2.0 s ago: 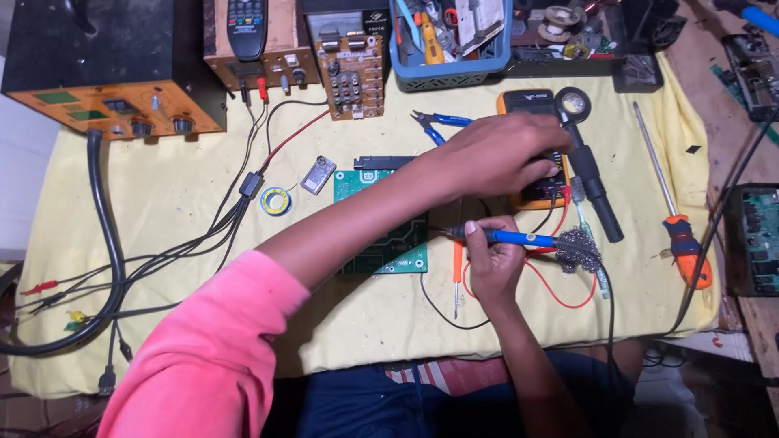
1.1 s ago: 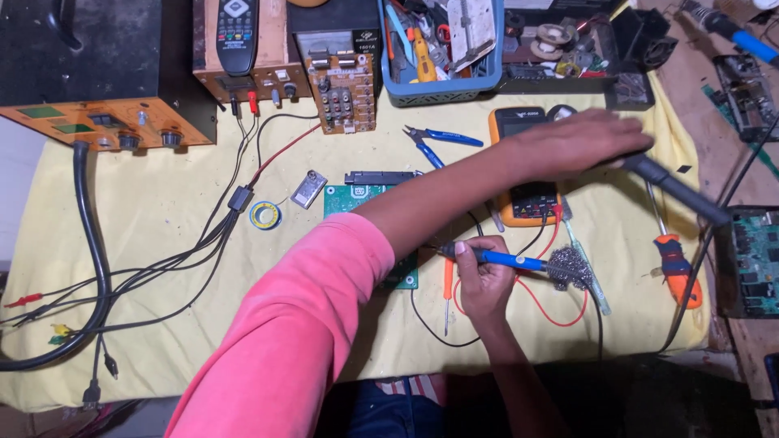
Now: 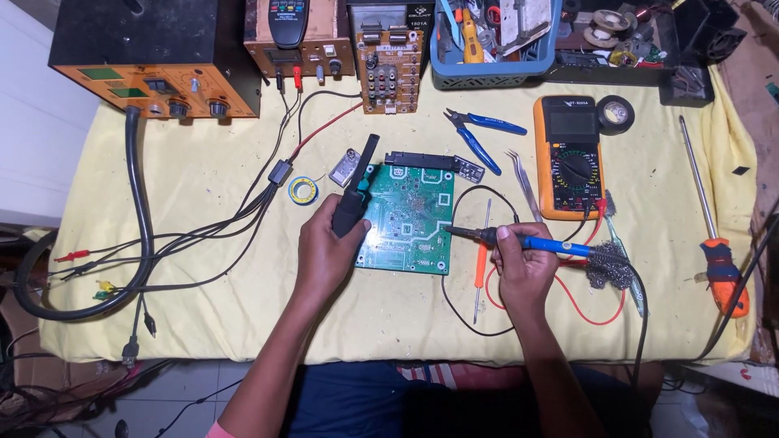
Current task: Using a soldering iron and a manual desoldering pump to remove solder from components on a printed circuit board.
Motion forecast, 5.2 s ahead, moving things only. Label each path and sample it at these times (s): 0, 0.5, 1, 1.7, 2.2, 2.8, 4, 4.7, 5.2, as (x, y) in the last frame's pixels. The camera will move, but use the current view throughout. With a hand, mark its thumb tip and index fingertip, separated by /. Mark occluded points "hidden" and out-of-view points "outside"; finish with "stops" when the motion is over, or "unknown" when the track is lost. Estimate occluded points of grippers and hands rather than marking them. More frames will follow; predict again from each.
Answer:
black and teal desoldering pump: (357, 192) (359, 196) (338, 184) (360, 173) (392, 168) (402, 173) (350, 327) (360, 220) (374, 201)
blue soldering iron: (523, 242) (520, 247) (519, 247) (519, 248) (520, 247) (520, 247) (557, 251) (530, 246) (521, 244)
left hand: (363, 224)/(355, 209) (363, 227)/(355, 211) (360, 210)/(346, 196) (357, 176)/(372, 153) (392, 170)/(412, 160) (403, 177)/(419, 167) (314, 302)/(358, 350) (366, 212)/(356, 188) (384, 194)/(373, 169)
right hand: (502, 228)/(502, 232) (498, 233)/(500, 236) (498, 233)/(499, 236) (499, 234)/(502, 236) (499, 231)/(501, 233) (500, 233)/(501, 235) (542, 234)/(542, 237) (509, 232)/(512, 234) (499, 232)/(501, 232)

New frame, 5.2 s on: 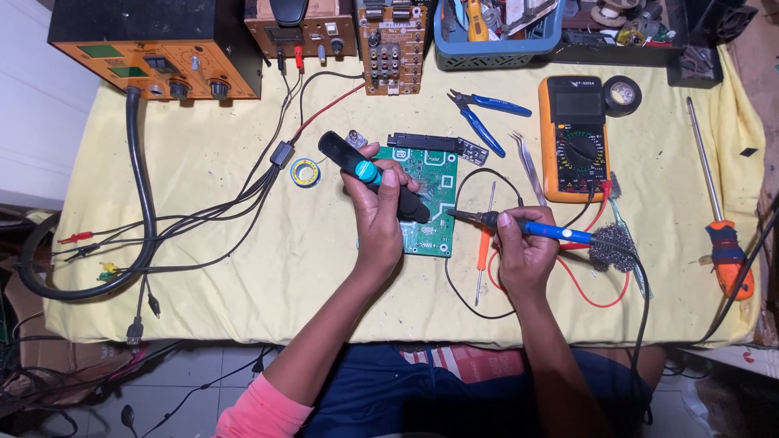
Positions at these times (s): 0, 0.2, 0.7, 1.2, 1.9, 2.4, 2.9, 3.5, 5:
black and teal desoldering pump: (379, 180) (379, 181) (381, 183) (382, 181) (382, 181) (380, 180) (378, 184) (355, 158) (377, 154)
left hand: (388, 173)/(377, 148) (390, 173)/(377, 147) (397, 178)/(384, 154) (399, 179)/(387, 156) (399, 180)/(387, 156) (398, 179)/(387, 155) (396, 182)/(383, 158) (355, 156)/(349, 133) (380, 151)/(385, 131)
right hand: (503, 214)/(505, 215) (503, 214)/(505, 216) (496, 216)/(504, 222) (496, 213)/(503, 220) (505, 211)/(508, 219) (502, 205)/(505, 211) (493, 207)/(499, 207) (493, 203)/(498, 205) (481, 207)/(489, 205)

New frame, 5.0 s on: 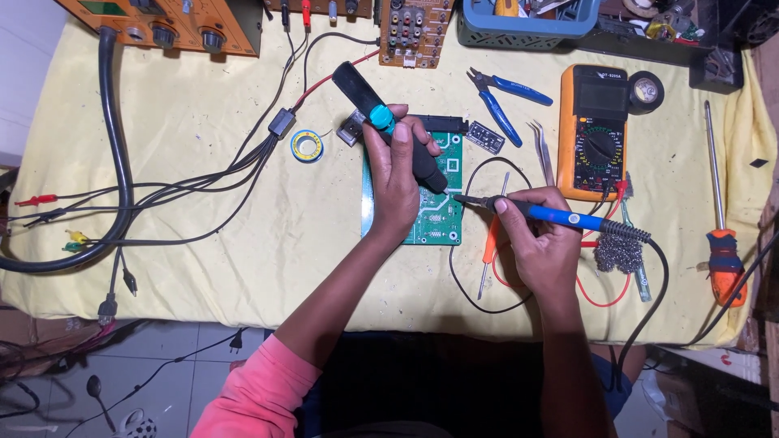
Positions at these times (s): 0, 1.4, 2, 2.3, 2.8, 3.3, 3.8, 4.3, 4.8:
black and teal desoldering pump: (394, 133) (384, 247) (332, 207) (343, 163) (351, 156) (347, 154) (340, 156) stops
blue soldering iron: (538, 212) (574, 237) (574, 247) (534, 236) (505, 224) (499, 221) stops
left hand: (399, 130)/(405, 108) (351, 213)/(400, 261) (351, 195)/(338, 162) (357, 147)/(339, 120) (368, 145)/(352, 119) (367, 146)/(348, 121) (359, 146)/(339, 124) stops
right hand: (499, 200)/(507, 198) (566, 219)/(566, 218) (559, 232)/(563, 224) (518, 218)/(521, 214) (481, 210)/(483, 210) (476, 206)/(476, 206) (481, 206)/(479, 206) (472, 212)/(477, 209) (468, 209)/(475, 207)

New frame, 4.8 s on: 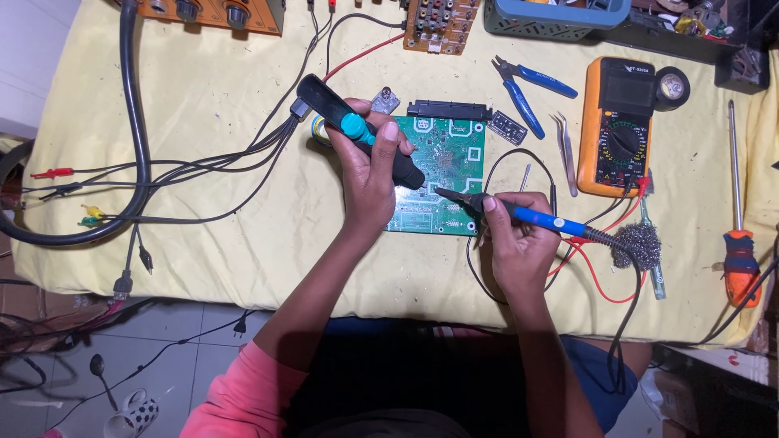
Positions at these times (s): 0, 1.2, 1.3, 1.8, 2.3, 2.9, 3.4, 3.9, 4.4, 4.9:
black and teal desoldering pump: (364, 135) (367, 135) (367, 134) (367, 134) (369, 133) (364, 112) (374, 121) (380, 123) (392, 128) (337, 156)
blue soldering iron: (516, 213) (514, 212) (514, 211) (515, 211) (515, 211) (515, 212) (514, 211) (515, 210) (516, 210) (588, 229)
left hand: (385, 128)/(368, 107) (389, 128)/(369, 104) (389, 127)/(371, 104) (389, 127)/(369, 103) (391, 125)/(372, 100) (370, 105)/(356, 72) (381, 117)/(381, 92) (386, 122)/(386, 97) (401, 133)/(400, 111) (305, 158)/(372, 157)
right hand: (489, 199)/(496, 197) (485, 198)/(493, 196) (485, 199)/(494, 195) (485, 197)/(493, 194) (485, 197)/(492, 195) (484, 203)/(491, 199) (483, 202)/(491, 198) (484, 200)/(491, 197) (484, 199)/(490, 196) (570, 209)/(572, 201)

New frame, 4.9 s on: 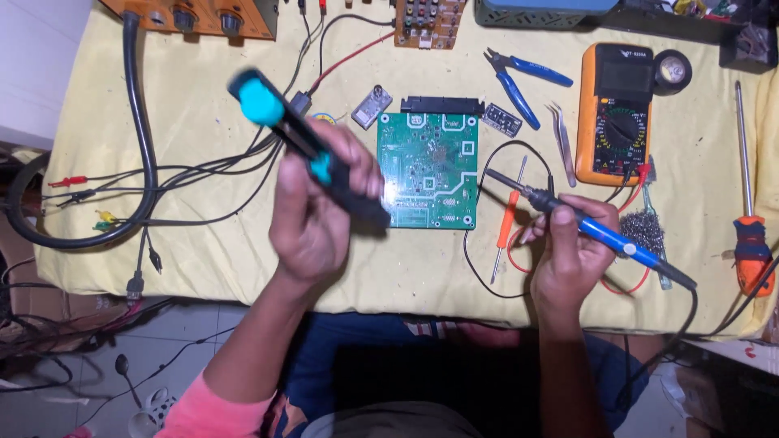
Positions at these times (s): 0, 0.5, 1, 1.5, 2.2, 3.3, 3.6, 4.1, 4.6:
black and teal desoldering pump: (316, 158) (383, 306) (387, 280) (358, 253) (478, 292) (518, 302) (417, 235) (368, 228) (361, 231)
blue soldering iron: (579, 223) (582, 246) (572, 249) (577, 258) (593, 277) (578, 280) (679, 287) (561, 318) (556, 320)
left hand: (285, 161)/(351, 158) (376, 296)/(402, 320) (394, 276)/(411, 260) (327, 221)/(359, 230) (499, 306)/(499, 266) (522, 319)/(531, 269) (437, 231)/(434, 194) (327, 196)/(344, 174) (326, 204)/(337, 181)
right hand: (561, 202)/(564, 195) (561, 232)/(569, 227) (548, 236)/(553, 231) (549, 244)/(561, 231) (539, 305)/(567, 277) (543, 302)/(557, 269) (610, 295)/(649, 295) (478, 324)/(537, 334) (479, 323)/(532, 336)

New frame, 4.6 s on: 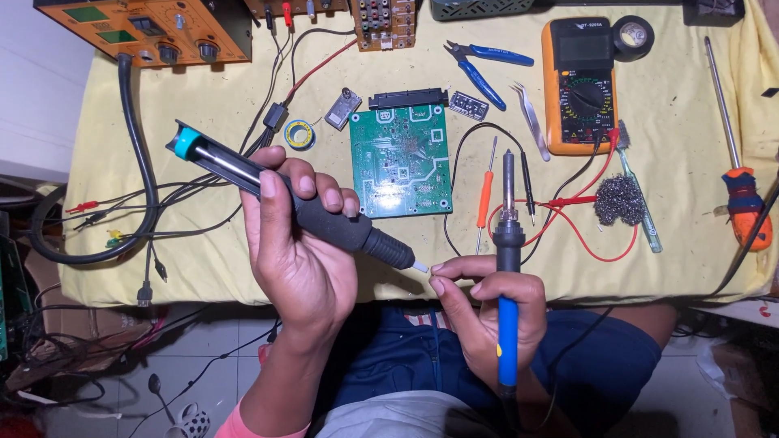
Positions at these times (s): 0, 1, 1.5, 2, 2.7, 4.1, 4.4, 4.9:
black and teal desoldering pump: (307, 204) (476, 252) (476, 228) (433, 235) (316, 145) stops
blue soldering iron: (509, 274) (501, 224) (511, 195) (469, 200) (508, 205) (481, 174) (480, 173) (475, 163)
left hand: (268, 181)/(277, 160) (479, 280)/(484, 233) (480, 254)/(484, 209) (449, 255)/(443, 220) (337, 134)/(322, 125) (335, 134)/(310, 126) stops
right hand: (439, 286)/(485, 291) (481, 253)/(487, 220) (482, 231)/(501, 198) (432, 235)/(453, 195) (522, 194)/(477, 185) (456, 169)/(459, 162) (452, 167)/(457, 162) (440, 160)/(448, 163)

